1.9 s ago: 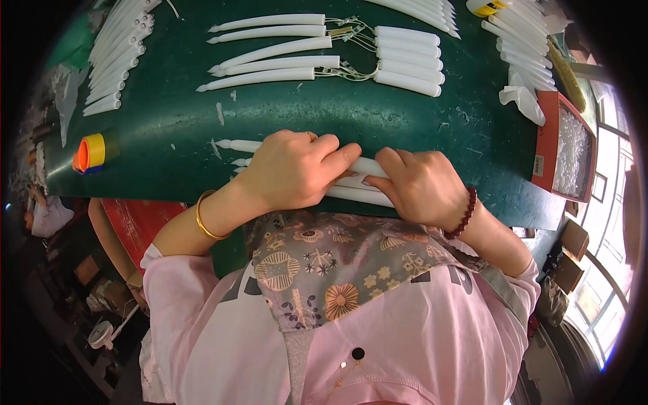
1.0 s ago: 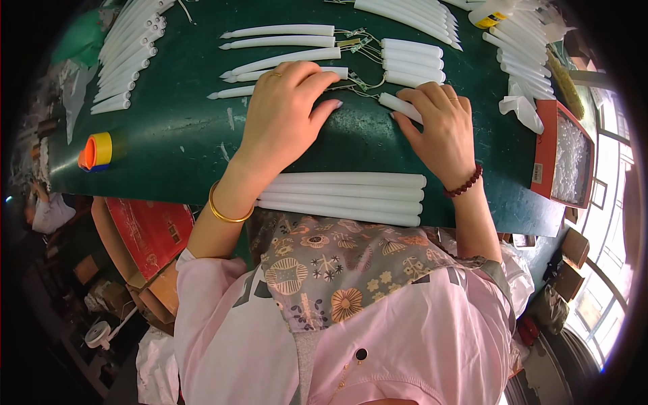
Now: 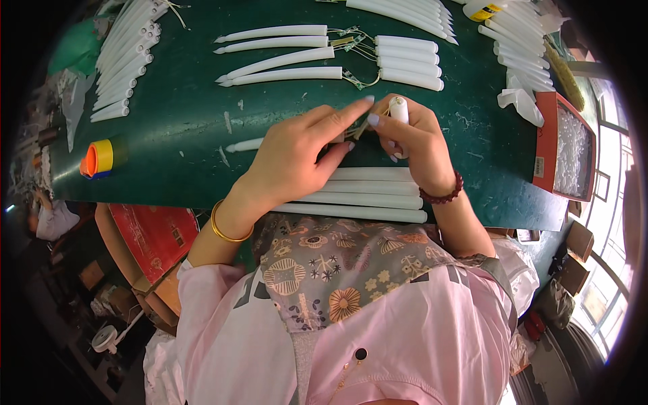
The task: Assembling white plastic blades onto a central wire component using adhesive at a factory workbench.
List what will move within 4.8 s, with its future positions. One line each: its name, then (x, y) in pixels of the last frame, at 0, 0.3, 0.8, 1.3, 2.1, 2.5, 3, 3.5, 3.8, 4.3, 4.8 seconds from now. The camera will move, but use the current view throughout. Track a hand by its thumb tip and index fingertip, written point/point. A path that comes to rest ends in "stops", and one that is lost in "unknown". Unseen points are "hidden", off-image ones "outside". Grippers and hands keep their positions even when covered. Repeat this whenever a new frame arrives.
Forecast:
white LED taper candle: (326, 135) (329, 144) (320, 141) (335, 129) (321, 149) (321, 117) (335, 124) (335, 138) (335, 141) (335, 149) (327, 171)
left hand: (342, 149)/(370, 102) (350, 152)/(367, 124) (334, 138)/(343, 121) (335, 137)/(344, 116) (348, 162)/(314, 148) (327, 128)/(323, 111) (331, 136)/(336, 114) (327, 148)/(335, 124) (323, 152)/(335, 126) (326, 161)/(338, 138) (320, 175)/(334, 156)
right hand: (370, 116)/(369, 124) (359, 133)/(363, 134) (346, 142)/(364, 136) (372, 138)/(372, 138) (372, 165)/(348, 138) (367, 161)/(353, 127) (368, 152)/(358, 113) (380, 162)/(366, 126) (373, 164)/(367, 135) (366, 169)/(371, 151) (354, 180)/(359, 194)

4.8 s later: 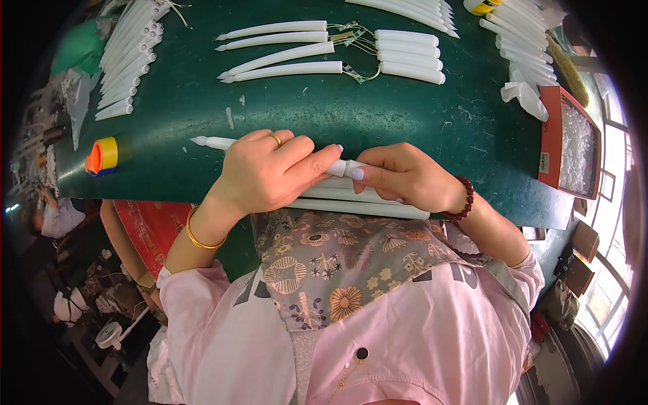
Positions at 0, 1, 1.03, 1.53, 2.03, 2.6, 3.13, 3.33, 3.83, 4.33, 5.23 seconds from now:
white LED taper candle: (326, 164) (335, 133) (338, 130) (325, 157) stops
white LED taper candle: (330, 67) (330, 67) (330, 67) (327, 85) (332, 97) (334, 112) (330, 134) (332, 133) (324, 136) (315, 130) (289, 139)
left hand: (320, 169)/(334, 149) (341, 143)/(351, 129) (344, 143)/(353, 129) (339, 94)/(343, 68) (346, 102)/(353, 44) (342, 121)/(348, 93) (338, 160)/(334, 130) (349, 163)/(335, 130) (356, 169)/(330, 143) (346, 149)/(308, 133) (309, 147)/(295, 139)
right hand: (354, 174)/(360, 187) (368, 153)/(377, 137) (369, 150)/(379, 134) (406, 91)/(402, 72) (370, 106)/(354, 75) (372, 128)/(375, 123) (356, 151)/(365, 154) (355, 152)/(363, 155) (350, 151)/(357, 162) (359, 148)/(348, 124) (345, 171)/(321, 124)

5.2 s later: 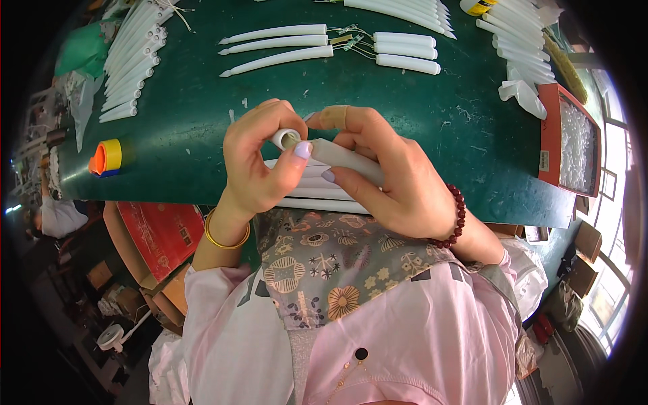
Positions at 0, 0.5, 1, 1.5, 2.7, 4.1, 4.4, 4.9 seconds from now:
white LED taper candle: (291, 140) (320, 132) (328, 144) (327, 136) (332, 156) (331, 113) stops
white LED taper candle: (321, 52) (321, 52) (321, 52) (321, 52) (321, 52) (321, 70) (321, 80) (332, 78)
left hand: (310, 147)/(297, 140) (327, 143)/(337, 102) (330, 157)/(337, 121) (328, 150)/(329, 126) (326, 169)/(331, 145) (337, 72)/(333, 59) (337, 76)/(330, 75) (332, 87)/(342, 67)
right hand: (345, 171)/(322, 125) (366, 155)/(348, 121) (381, 159)/(359, 141) (380, 149)/(358, 129) (366, 173)/(365, 151) (402, 85)/(393, 64) (389, 88)/(373, 59) (372, 93)/(376, 90)

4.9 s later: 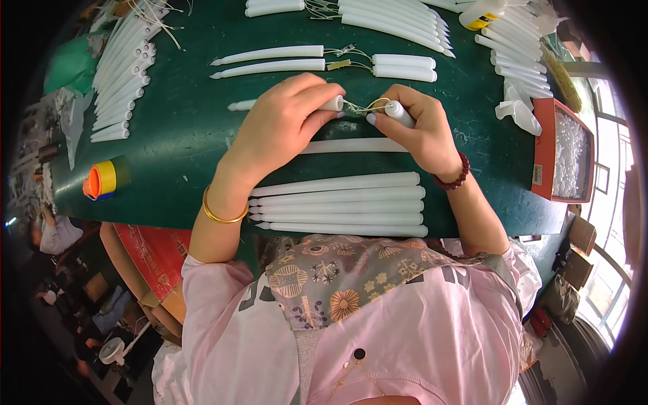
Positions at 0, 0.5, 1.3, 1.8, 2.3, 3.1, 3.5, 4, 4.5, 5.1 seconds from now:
white LED taper candle: (332, 103) (346, 99) (340, 139) (339, 133) (340, 159) (334, 102) (334, 99) (339, 110) (351, 116) (355, 131)
left hand: (332, 113)/(342, 92) (345, 112)/(354, 90) (358, 163)/(349, 140) (358, 145)/(339, 134) (351, 162)/(341, 151) (346, 118)/(329, 106) (338, 118)/(335, 90) (338, 123)/(345, 98) (342, 134)/(358, 105) (348, 143)/(364, 119)
right hand: (372, 119)/(376, 115) (377, 113)/(383, 112) (357, 152)/(366, 135) (369, 151)/(358, 131) (373, 166)/(365, 147) (375, 126)/(365, 104) (376, 127)/(361, 100) (381, 136)/(358, 115) (386, 135)/(370, 113) (382, 148)/(376, 128)

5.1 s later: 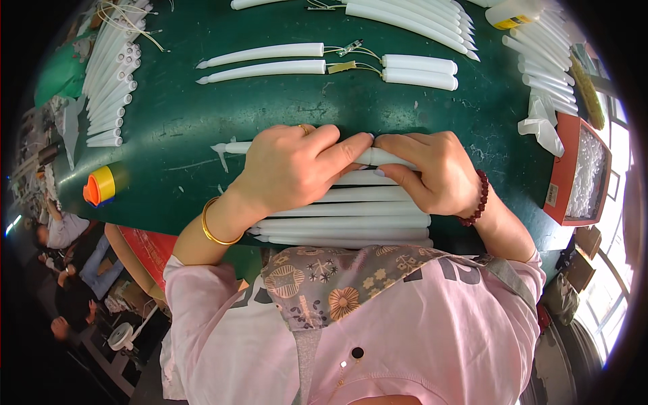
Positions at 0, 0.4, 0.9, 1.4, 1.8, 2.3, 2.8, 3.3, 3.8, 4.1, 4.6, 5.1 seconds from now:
white LED taper candle: (356, 155) (358, 152) (341, 166) stops
white LED taper candle: (313, 67) (313, 67) (311, 67) (343, 105) (354, 123) (357, 123) (355, 144) (344, 140) (323, 148) (339, 114) (347, 121) (359, 141)
left hand: (349, 162)/(367, 138) (351, 160)/(366, 138) (334, 96)/(325, 72) (348, 115)/(355, 93) (361, 136)/(374, 113) (349, 129)/(365, 106) (364, 175)/(345, 137) (368, 158)/(324, 144) (343, 147)/(307, 143) (330, 128)/(339, 104) (339, 136)/(346, 110) (353, 157)/(358, 128)
right hand: (386, 169)/(381, 146) (381, 167)/(381, 142) (416, 96)/(414, 79) (386, 126)/(384, 92) (380, 137)/(383, 116) (388, 145)/(404, 146) (365, 159)/(377, 159) (378, 142)/(364, 165) (378, 173)/(355, 128) (387, 148)/(364, 110) (400, 146)/(372, 112) (393, 162)/(381, 133)

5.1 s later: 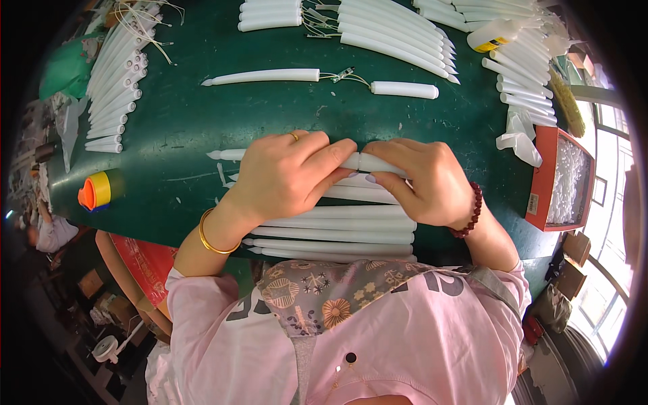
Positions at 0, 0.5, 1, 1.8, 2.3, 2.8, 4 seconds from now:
white LED taper candle: (349, 160) (350, 166) (337, 150) stops
white LED taper candle: (307, 75) (307, 75) (314, 69) (312, 116) (305, 117) (312, 123) (307, 124)
left hand: (344, 174)/(349, 148) (348, 174)/(356, 155) (341, 100)/(337, 66) (337, 122)/(332, 116) (332, 122)/(331, 103) (326, 129)/(335, 107) (320, 141)/(329, 123)
right hand: (380, 179)/(369, 153) (378, 182)/(373, 156) (400, 98)/(391, 74) (396, 93)/(399, 58) unknown

